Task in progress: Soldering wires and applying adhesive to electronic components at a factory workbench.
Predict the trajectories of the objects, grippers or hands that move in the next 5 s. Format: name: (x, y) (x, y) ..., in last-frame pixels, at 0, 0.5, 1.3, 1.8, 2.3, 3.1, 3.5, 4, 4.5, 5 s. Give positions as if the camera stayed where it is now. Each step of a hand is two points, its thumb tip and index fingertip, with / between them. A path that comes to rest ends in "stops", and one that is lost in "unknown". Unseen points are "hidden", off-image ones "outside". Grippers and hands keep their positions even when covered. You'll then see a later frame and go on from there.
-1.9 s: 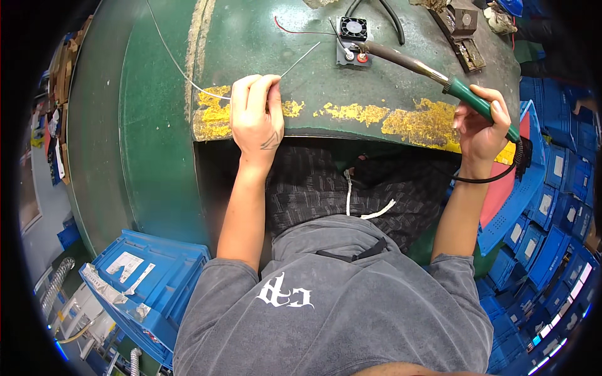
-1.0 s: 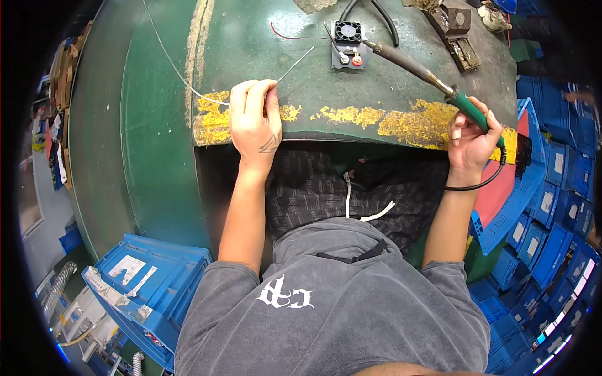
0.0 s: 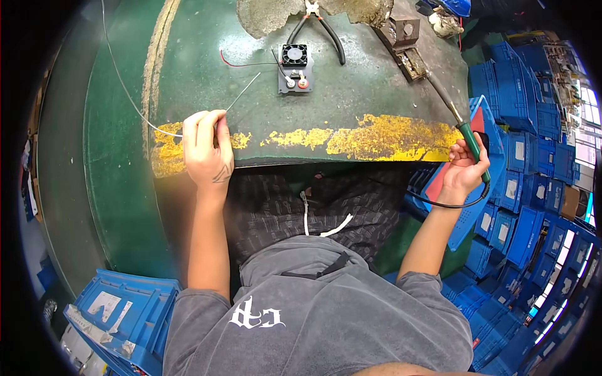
green-handled soldering iron: (462, 125) (461, 124) (448, 129) (474, 143) (467, 160) (456, 131) (459, 129) (465, 124) (471, 119) (482, 121)
right hand: (485, 152)/(473, 132) (483, 148)/(476, 130) (450, 172)/(450, 167) (478, 180)/(480, 177) (483, 191)/(477, 175) (476, 154)/(464, 148) (481, 152)/(467, 147) (489, 145)/(476, 143) (498, 137)/(491, 140) (507, 143)/(498, 143)

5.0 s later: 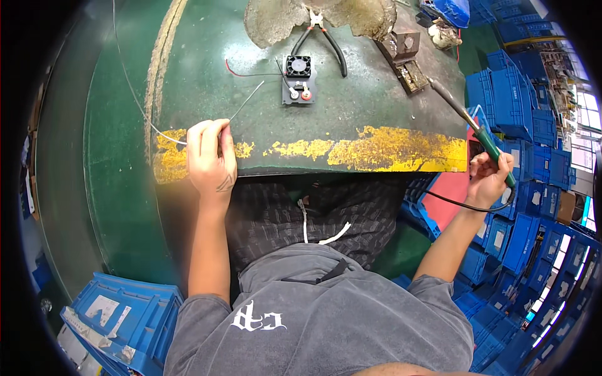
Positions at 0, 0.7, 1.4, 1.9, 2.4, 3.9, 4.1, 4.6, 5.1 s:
green-handled soldering iron: (479, 132) (455, 86) (438, 73) (433, 81) (431, 72) stops
silver solder wire: (165, 136) (166, 142) (167, 141) (167, 138) (166, 140) (172, 132) (177, 107) (193, 121) (193, 121)
left hand: (226, 129)/(225, 122) (227, 129)/(227, 125) (227, 131)/(227, 125) (226, 129)/(226, 123) (225, 129)/(226, 123) (235, 115)/(225, 108) (233, 106)/(221, 100) (270, 106)/(266, 108) (276, 103)/(271, 104)
right hand: (503, 153)/(495, 153) (476, 111)/(468, 110) (448, 99)/(445, 92) (449, 120)/(438, 96) (442, 105)/(432, 89) (455, 148)/(450, 141) (456, 148)/(451, 142) (451, 147)/(449, 142) (443, 148)/(441, 143)

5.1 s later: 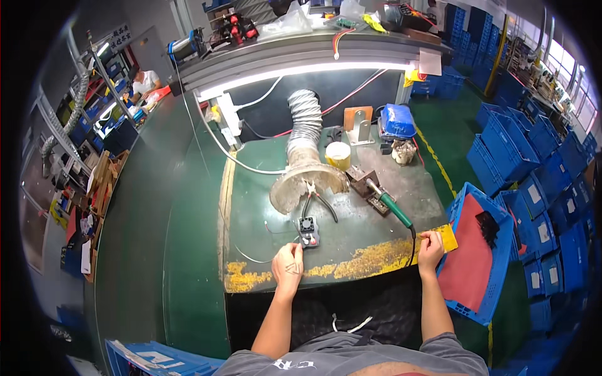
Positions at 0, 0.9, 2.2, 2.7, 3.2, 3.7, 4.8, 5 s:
black fan and terminal panel: (309, 232) (309, 231) (308, 236) (311, 230) (320, 250) stops
yellow adhesive tube: (373, 22) (373, 22) (391, 5) (363, 233) (374, 259) (360, 251) (365, 257) (365, 257)
left hand: (298, 245)/(296, 247) (311, 249)/(312, 253) (315, 254)/(314, 258) (313, 248)/(311, 252) (319, 263)/(319, 267) (313, 258)/(313, 268) (317, 259)/(317, 269) (317, 259)/(317, 269)
right hand: (428, 238)/(426, 236) (444, 226)/(439, 228) (404, 6)/(410, 4) (377, 227)/(365, 235) (376, 251)/(372, 249) (367, 243)/(353, 238) (354, 253)/(359, 246) (354, 253)/(359, 247)

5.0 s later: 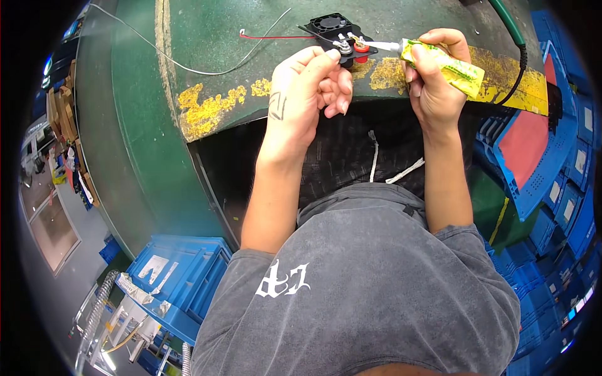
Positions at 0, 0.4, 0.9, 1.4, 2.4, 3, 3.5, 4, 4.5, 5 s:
right hand: (417, 50)/(428, 40) (418, 50)/(429, 39) (416, 53)/(430, 43) (418, 53)/(431, 43) (438, 41)/(428, 36) (447, 39)/(433, 33) (446, 36)/(425, 18) (443, 40)/(427, 21) (430, 46)/(428, 31) (438, 40)/(441, 56)

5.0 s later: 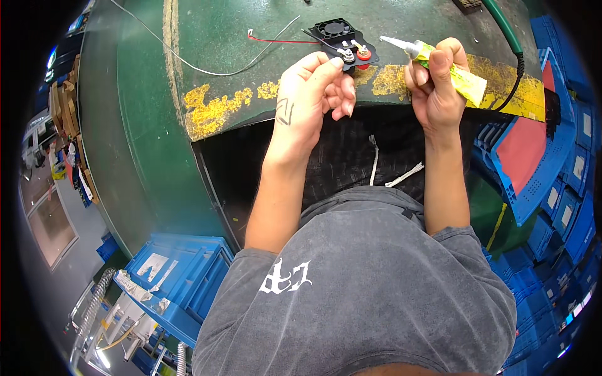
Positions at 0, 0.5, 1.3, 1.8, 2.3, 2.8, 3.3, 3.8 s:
black fan and terminal panel: (342, 41) (342, 42) (341, 41) (345, 41) (346, 41) (347, 42) (348, 42) (354, 45)
right hand: (439, 49)/(442, 65) (430, 61)/(448, 77) (408, 59)/(435, 81) (414, 59)/(439, 82) stops

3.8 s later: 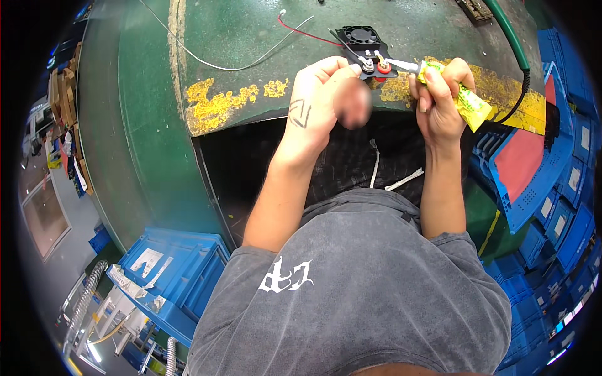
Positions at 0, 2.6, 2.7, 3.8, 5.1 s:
black fan and terminal panel: (366, 50) (358, 43) stops
yellow adhesive tube: (451, 89) (428, 82) (426, 82) (417, 96) (405, 103)
left hand: (357, 65)/(359, 86) (351, 62)/(353, 78) (349, 62)/(352, 77) (350, 60)/(357, 73) (355, 60)/(361, 74)
right hand: (427, 69)/(448, 92) (417, 81)/(422, 81) (416, 82)/(424, 80) (396, 90)/(416, 98) (384, 96)/(407, 101)

